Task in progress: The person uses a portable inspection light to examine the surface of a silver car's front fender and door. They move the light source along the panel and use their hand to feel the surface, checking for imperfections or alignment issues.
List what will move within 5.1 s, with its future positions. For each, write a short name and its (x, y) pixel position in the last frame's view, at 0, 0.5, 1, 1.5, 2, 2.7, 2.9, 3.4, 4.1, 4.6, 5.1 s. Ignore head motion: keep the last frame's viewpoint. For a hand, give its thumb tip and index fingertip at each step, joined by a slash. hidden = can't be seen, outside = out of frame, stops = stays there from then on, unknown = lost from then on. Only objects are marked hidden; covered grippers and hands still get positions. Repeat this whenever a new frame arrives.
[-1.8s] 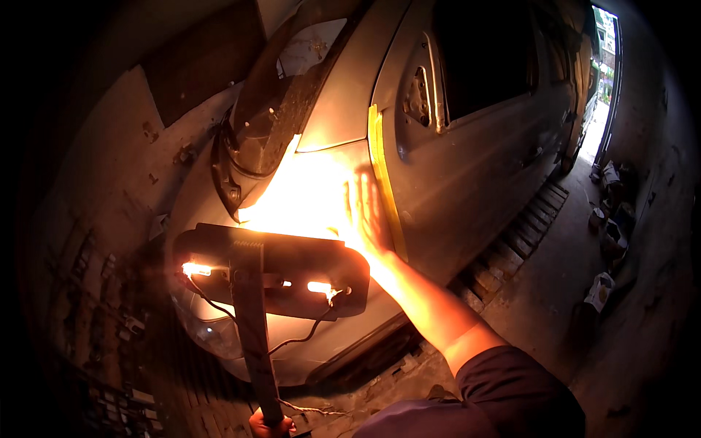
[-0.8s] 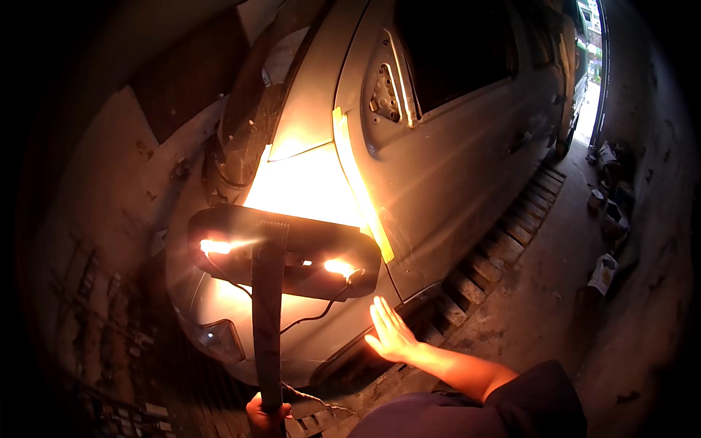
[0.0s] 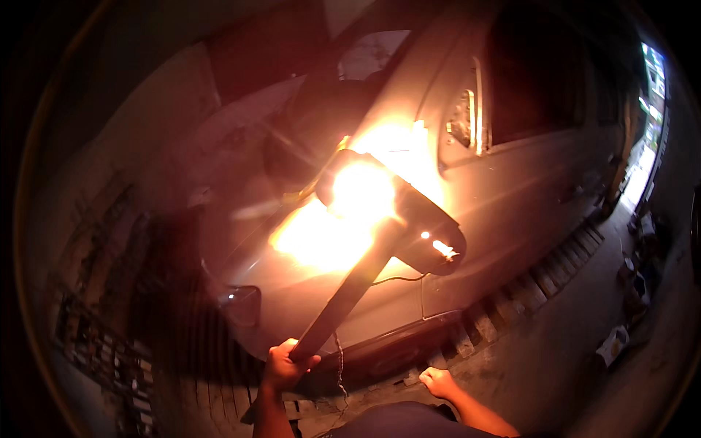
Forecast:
portable lamp with long handle: (386, 228) (400, 220) (393, 220) (391, 221) (392, 221) (387, 221) (385, 222) (384, 222) (379, 228) (371, 229) (340, 235)
left hand: (319, 357)/(310, 354) (324, 359)/(315, 359) (323, 359)/(313, 359) (323, 359)/(312, 358) (323, 359)/(313, 357) (319, 359)/(312, 360) (320, 360)/(312, 360) (319, 359)/(311, 359) (315, 361)/(307, 359) (314, 361)/(304, 360) (302, 367)/(294, 366)
right hand: (420, 376)/(424, 377) (424, 370)/(432, 376) (428, 364)/(433, 371) (430, 367)/(425, 369) (421, 371)/(421, 370) (417, 377)/(417, 371) (417, 377)/(417, 372) (419, 376)/(419, 372) (417, 376)/(416, 372) (418, 369)/(418, 363) (430, 281)/(431, 262)

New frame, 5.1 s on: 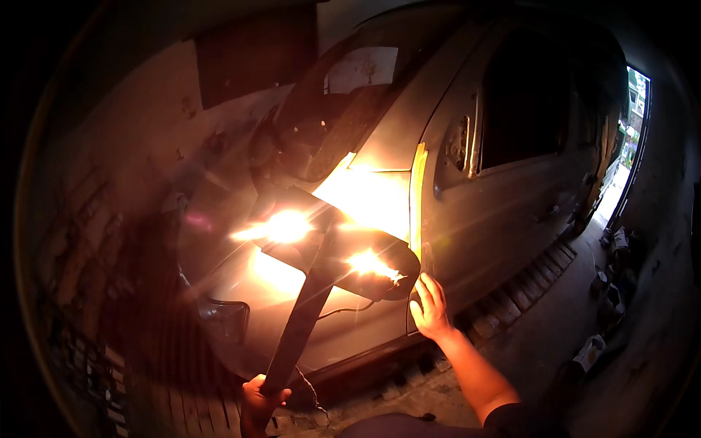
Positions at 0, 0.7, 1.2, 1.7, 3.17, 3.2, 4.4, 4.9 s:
portable lamp with long handle: (326, 254) (293, 272) (304, 267) (304, 266) (278, 270) (279, 268) (271, 282) (267, 292)
left hand: (289, 390)/(280, 389) (273, 407)/(264, 403) (273, 406)/(264, 401) (276, 405)/(268, 399) (269, 405)/(263, 400) (269, 404)/(263, 399) (267, 414)/(259, 411) (266, 421)/(259, 418)
right hand: (417, 301)/(420, 283) (355, 222)/(382, 181) (361, 232)/(380, 193) (357, 228)/(369, 189) (342, 221)/(331, 194) (348, 222)/(330, 198) (340, 265)/(340, 234) (331, 244)/(338, 203)

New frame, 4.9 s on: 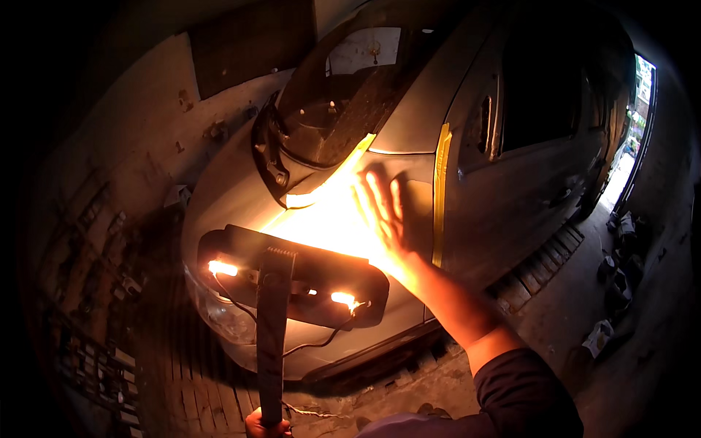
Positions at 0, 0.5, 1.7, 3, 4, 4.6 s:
portable lamp with long handle: (280, 285) (273, 284) (282, 270) (288, 247) (266, 251) (260, 254)
left hand: (286, 419)/(278, 417) (281, 423)/(273, 420) (285, 415)/(278, 412) (298, 406)/(290, 401) (287, 410)/(279, 405) (283, 410)/(276, 406)
right hand: (348, 232)/(356, 188) (369, 211)/(390, 167) (355, 212)/(363, 166) (340, 263)/(338, 243) (346, 310)/(350, 277) (391, 273)/(415, 240)

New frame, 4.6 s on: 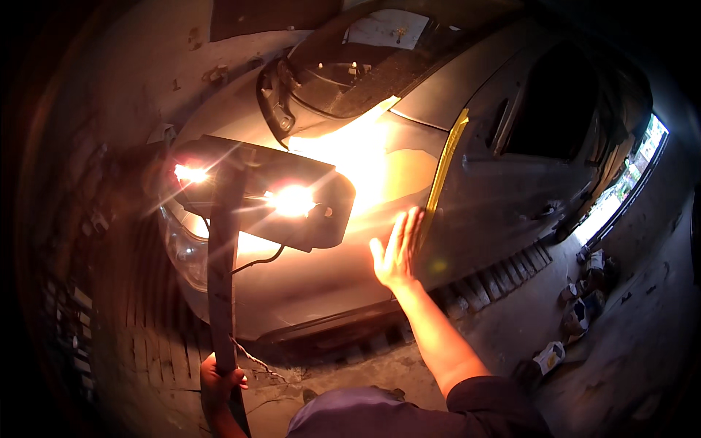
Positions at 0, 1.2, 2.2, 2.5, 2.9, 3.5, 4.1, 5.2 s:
portable lamp with long handle: (243, 197) (242, 197) (253, 204) (246, 203) (268, 206) (276, 199) (278, 201) (279, 208)
right hand: (373, 242)/(405, 213) (375, 209)/(412, 177) (369, 172)/(409, 131) (365, 214)/(398, 180) (377, 187)/(421, 157) (390, 303)/(399, 318) (389, 302)/(392, 292) (392, 248)/(400, 224)

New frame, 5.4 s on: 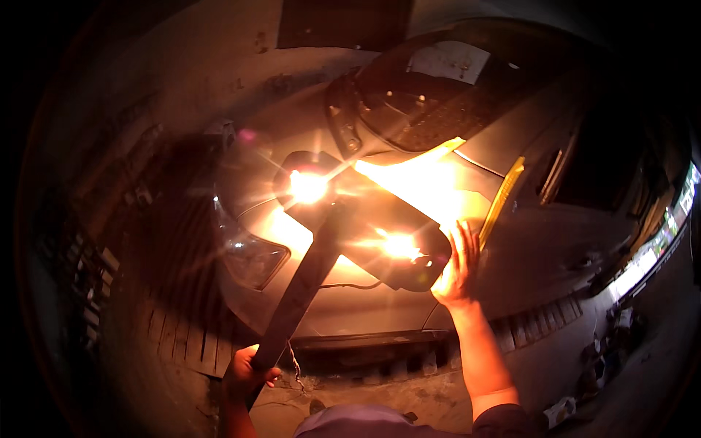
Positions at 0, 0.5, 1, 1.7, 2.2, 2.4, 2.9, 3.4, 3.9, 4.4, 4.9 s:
portable lamp with long handle: (346, 223) (354, 225) (322, 231) (279, 245) (259, 248) (249, 253) (218, 254) (208, 241) (221, 230) (257, 235) (272, 222)
left hand: (281, 373)/(274, 363) (279, 375)/(272, 368) (261, 380)/(255, 372) (242, 393)/(236, 387) (233, 393)/(228, 389) (230, 395)/(226, 391) (225, 402)/(220, 394) (221, 393)/(214, 390) (225, 384)/(219, 376) (231, 385)/(227, 377) (268, 340)/(263, 333)
right hand: (442, 256)/(449, 228) (395, 236)/(402, 198) (391, 223)/(382, 192) (358, 215)/(348, 177) (348, 227)/(345, 183) (336, 227)/(323, 187) (330, 226)/(334, 185) (299, 254)/(293, 217) (242, 271)/(225, 231) (377, 229)/(412, 194) (371, 233)/(377, 192)

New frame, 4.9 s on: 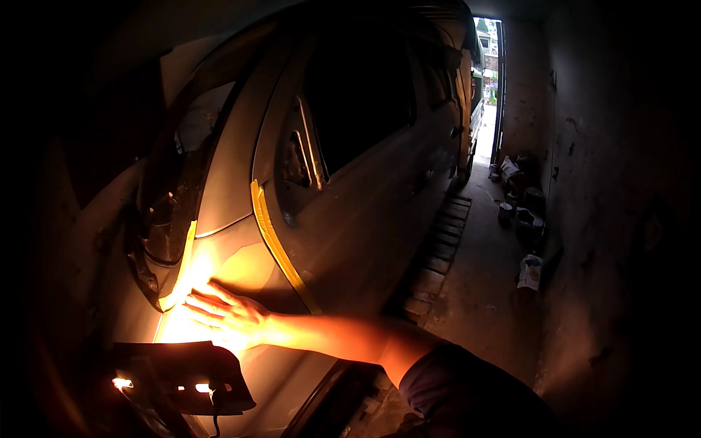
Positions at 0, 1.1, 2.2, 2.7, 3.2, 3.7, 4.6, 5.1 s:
portable lamp with long handle: (164, 388) (154, 414) (140, 421) (130, 437) (135, 414) (149, 392) (180, 367) (251, 312)
right hand: (216, 341)/(185, 315) (247, 353)/(217, 327) (223, 323)/(198, 285) (175, 387)/(156, 357) (240, 335)/(221, 299) (228, 354)/(206, 328) (246, 305)/(255, 259) (320, 396)/(311, 376)

